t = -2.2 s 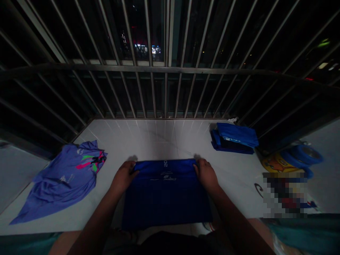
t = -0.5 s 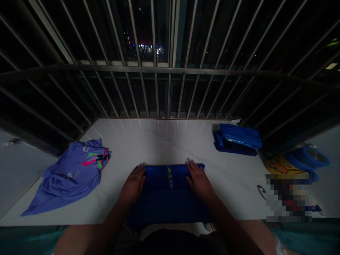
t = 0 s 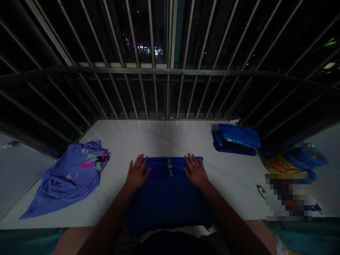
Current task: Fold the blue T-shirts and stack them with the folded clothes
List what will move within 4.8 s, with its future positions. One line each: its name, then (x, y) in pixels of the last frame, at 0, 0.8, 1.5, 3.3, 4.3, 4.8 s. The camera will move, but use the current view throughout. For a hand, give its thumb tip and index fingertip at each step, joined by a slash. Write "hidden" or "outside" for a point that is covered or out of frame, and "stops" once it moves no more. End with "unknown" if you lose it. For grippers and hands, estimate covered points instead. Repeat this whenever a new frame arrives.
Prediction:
left hand: (149, 167)/(147, 157) (143, 152)/(141, 150) (143, 160)/(146, 156) (138, 166)/(135, 169) (129, 176)/(128, 176) (138, 182)/(142, 176)
right hand: (184, 167)/(185, 156) (192, 163)/(192, 151) (198, 164)/(196, 162) (206, 173)/(206, 172) (215, 186)/(214, 184) (206, 190)/(202, 184)

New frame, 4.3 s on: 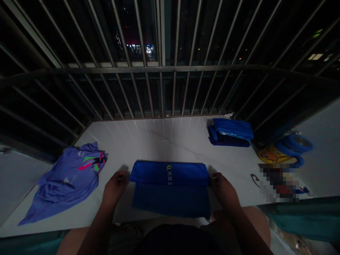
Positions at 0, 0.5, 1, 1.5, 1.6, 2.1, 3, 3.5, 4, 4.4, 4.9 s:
blue T-shirt: (171, 187) (171, 188) (172, 175) (171, 173) (171, 173) (173, 177) (173, 179) (172, 179) (174, 182) stops
left hand: (127, 176)/(126, 175) (137, 181)/(140, 175) (140, 137)/(139, 137) (147, 165)/(148, 159) (148, 176)/(148, 165) (143, 206)/(140, 198) (136, 206)/(138, 200) (123, 214)/(134, 206) (134, 199)/(140, 188) (134, 176)/(134, 169) (147, 156)/(148, 152)
right hand: (211, 178)/(210, 177) (203, 183)/(199, 177) (200, 138)/(198, 140) (186, 175)/(183, 165) (186, 186)/(183, 172) (197, 212)/(192, 202) (202, 204)/(198, 200) (220, 211)/(208, 196) (215, 204)/(210, 193) (196, 193)/(193, 179) (198, 154)/(194, 151)

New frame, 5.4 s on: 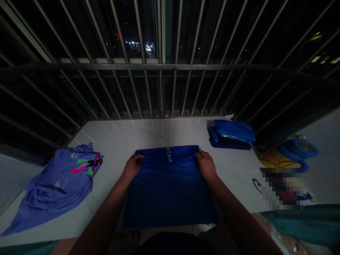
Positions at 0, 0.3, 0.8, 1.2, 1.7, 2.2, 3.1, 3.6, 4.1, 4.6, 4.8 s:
blue T-shirt: (170, 187) (170, 188) (169, 186) (169, 186) (168, 181) (168, 186) (168, 186) (168, 180) (167, 196) (168, 188) (169, 174)
left hand: (140, 160)/(144, 157) (138, 163)/(143, 160) (146, 162)/(151, 149) (144, 161)/(144, 157) (142, 152)/(143, 152) (127, 182)/(136, 178) (140, 172)/(143, 167) (137, 167)/(137, 167) (128, 205)/(134, 198) (134, 184)/(136, 183) (128, 183)/(134, 180)
right hand: (198, 158)/(194, 155) (198, 166)/(195, 162) (189, 164)/(188, 147) (192, 162)/(189, 156) (192, 153)/(190, 151) (206, 181)/(197, 178) (195, 177)/(191, 164) (197, 170)/(197, 169) (203, 206)/(198, 198) (200, 183)/(198, 183) (208, 178)/(202, 175)

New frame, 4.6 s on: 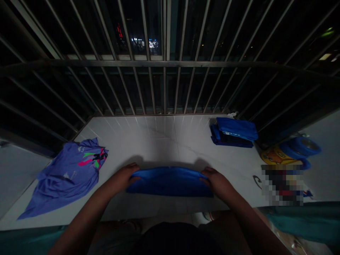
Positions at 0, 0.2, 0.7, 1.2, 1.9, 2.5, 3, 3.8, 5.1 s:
blue T-shirt: (170, 181) (171, 167) (172, 177) (175, 175) (179, 172) (175, 183) (178, 182) (229, 148) (237, 126)
left hand: (138, 177)/(139, 176) (133, 175)/(139, 173) (136, 180)/(140, 174) (138, 177)/(140, 177) (156, 181)/(161, 182) (165, 182)/(172, 176) (179, 209)/(184, 193) (157, 198)/(161, 188) (100, 168)/(102, 169)
right hand: (201, 178)/(199, 177) (209, 173)/(204, 170) (205, 176)/(208, 172) unknown

